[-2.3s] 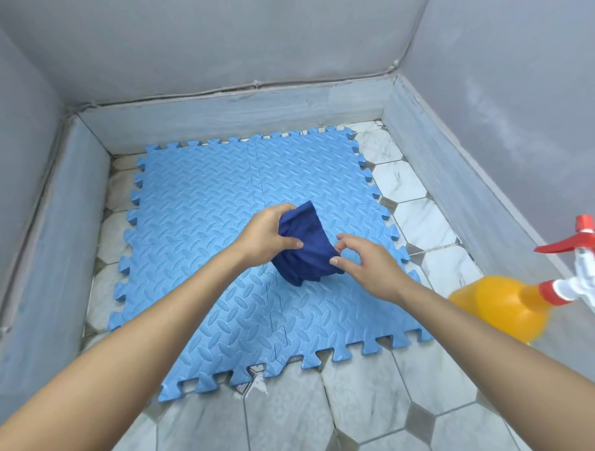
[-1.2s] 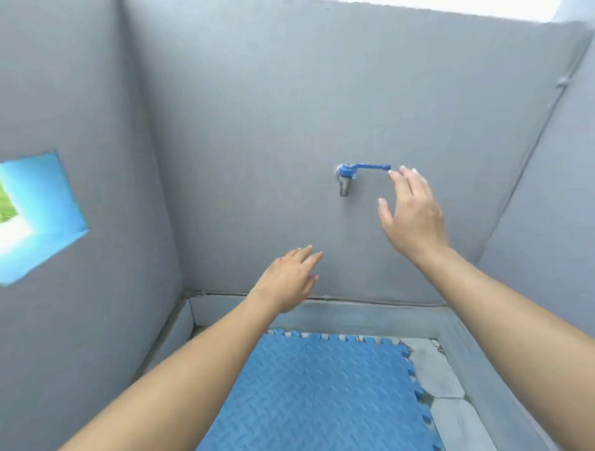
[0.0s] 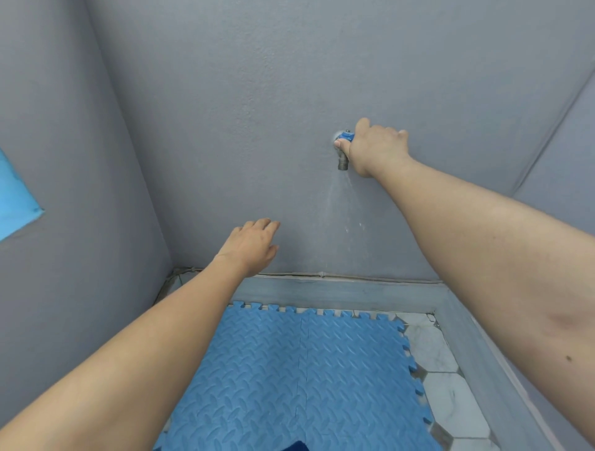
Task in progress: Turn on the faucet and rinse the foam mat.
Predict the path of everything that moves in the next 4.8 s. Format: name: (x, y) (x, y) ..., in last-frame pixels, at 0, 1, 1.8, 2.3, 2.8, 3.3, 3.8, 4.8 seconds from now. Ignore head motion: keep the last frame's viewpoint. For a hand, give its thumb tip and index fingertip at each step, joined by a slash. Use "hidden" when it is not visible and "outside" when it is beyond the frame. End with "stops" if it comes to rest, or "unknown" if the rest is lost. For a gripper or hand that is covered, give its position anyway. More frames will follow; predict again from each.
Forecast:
dark blue rag: (296, 446) (296, 446) (316, 369) (267, 326) (293, 336) (387, 343) (300, 416) outside
left hand: (276, 243)/(277, 217) (263, 270)/(263, 243) (217, 411)/(213, 383) (206, 411)/(204, 385) (208, 410)/(205, 385) (210, 409)/(205, 384) (207, 408)/(206, 381) (213, 429)/(215, 406)
right hand: (341, 137)/(367, 135) (335, 146)/(362, 129) (323, 385)/(326, 366) (268, 335)/(268, 323) (282, 340)/(288, 327) (387, 351)/(393, 340) (294, 431)/(299, 405) outside

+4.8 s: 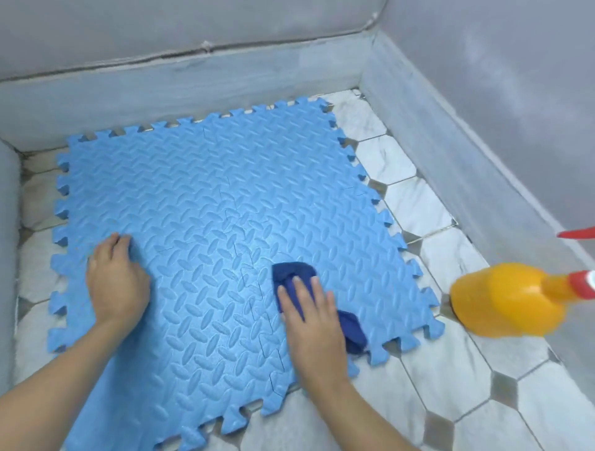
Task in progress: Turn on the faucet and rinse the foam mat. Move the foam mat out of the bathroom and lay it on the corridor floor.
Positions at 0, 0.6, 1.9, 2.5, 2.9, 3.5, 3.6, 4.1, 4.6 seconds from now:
dark blue rag: (309, 299) (256, 189) (363, 260) (477, 371) (529, 400) hidden hidden hidden hidden
blue interlocking foam mat: (237, 237) (237, 237) (237, 237) (237, 237) (237, 237) (237, 237) (237, 237) (241, 219) (224, 170)
left hand: (130, 264)/(124, 244) (205, 263)/(194, 239) (203, 264)/(192, 238) (307, 293)/(330, 270) (257, 277)/(268, 248) (99, 164)/(59, 117) (89, 161)/(40, 122) (95, 218)/(48, 236) outside
right hand: (292, 315)/(286, 288) (261, 216)/(252, 198) (362, 280)/(357, 262) (467, 368)/(459, 343) (425, 304)/(424, 291) (339, 134)/(351, 110) (330, 167)/(351, 139) (329, 160)/(351, 165) (355, 75)/(375, 94)

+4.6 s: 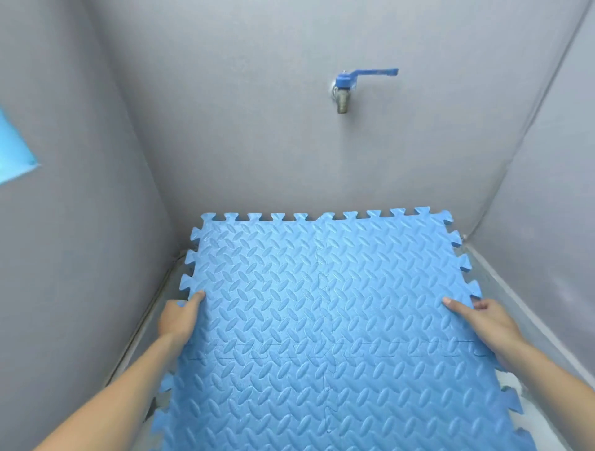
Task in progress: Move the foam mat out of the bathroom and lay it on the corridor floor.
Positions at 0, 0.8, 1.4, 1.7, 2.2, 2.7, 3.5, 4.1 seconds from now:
blue interlocking foam mat: (325, 349) (334, 266) (346, 262) (345, 257) (370, 257) (367, 267) (327, 264) (332, 272)
blue faucet lever handle: (367, 73) (367, 73) (367, 73) (356, 76) (353, 77) (353, 76) (369, 74) hidden
left hand: (202, 290)/(188, 312) (225, 219)/(196, 212) (251, 221)/(210, 211) (250, 221)/(211, 211) (283, 219)/(246, 210) (278, 228)/(240, 220) (233, 232)/(191, 219) (240, 233)/(198, 223)
right hand: (442, 298)/(463, 312) (445, 211)/(459, 214) (405, 87)/(437, 50) (347, 82)/(369, 68) (343, 82)/(372, 72) (345, 85)/(370, 74) (306, 194)/(319, 166) (391, 347)/(390, 309)

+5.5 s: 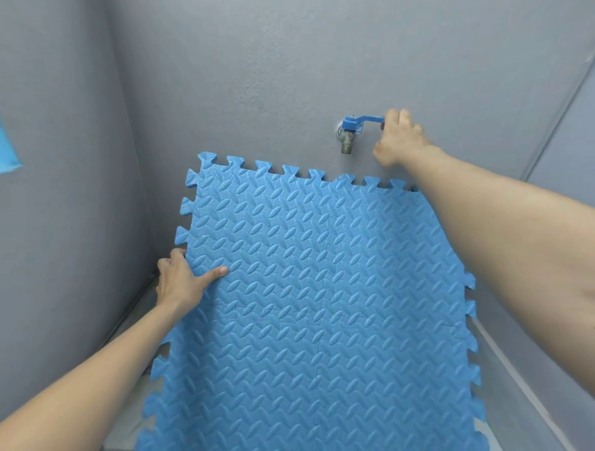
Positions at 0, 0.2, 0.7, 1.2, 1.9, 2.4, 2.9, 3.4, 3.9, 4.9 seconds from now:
blue interlocking foam mat: (321, 321) (322, 321) (321, 360) (336, 333) hidden hidden hidden hidden hidden hidden
blue faucet lever handle: (366, 120) (372, 120) (376, 109) (380, 96) stops
left hand: (231, 267)/(187, 256) (230, 267)/(187, 253) (226, 291)/(192, 280) (144, 293)/(88, 284) unknown
right hand: (389, 144)/(389, 130) (380, 148)/(407, 100) (446, 292)/(464, 310) (558, 289)/(550, 317) unknown

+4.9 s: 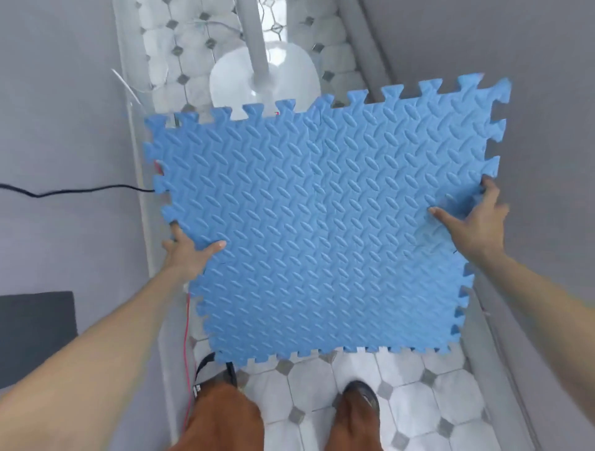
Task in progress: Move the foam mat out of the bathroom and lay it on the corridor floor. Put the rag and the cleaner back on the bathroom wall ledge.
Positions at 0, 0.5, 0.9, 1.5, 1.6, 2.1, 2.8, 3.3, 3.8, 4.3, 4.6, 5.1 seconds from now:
blue interlocking foam mat: (327, 237) (318, 264) (313, 266) (309, 258) (287, 384) stops
left hand: (223, 239)/(169, 221) (255, 262)/(222, 233) (250, 261)/(224, 238) (283, 287)/(261, 254) (283, 285)/(261, 252) (296, 291)/(283, 267) outside unknown
right hand: (430, 209)/(484, 175) (388, 236)/(403, 231) (367, 242)/(383, 229) (351, 270)/(378, 244) (353, 270)/(378, 243) (386, 304)/(397, 290) unknown

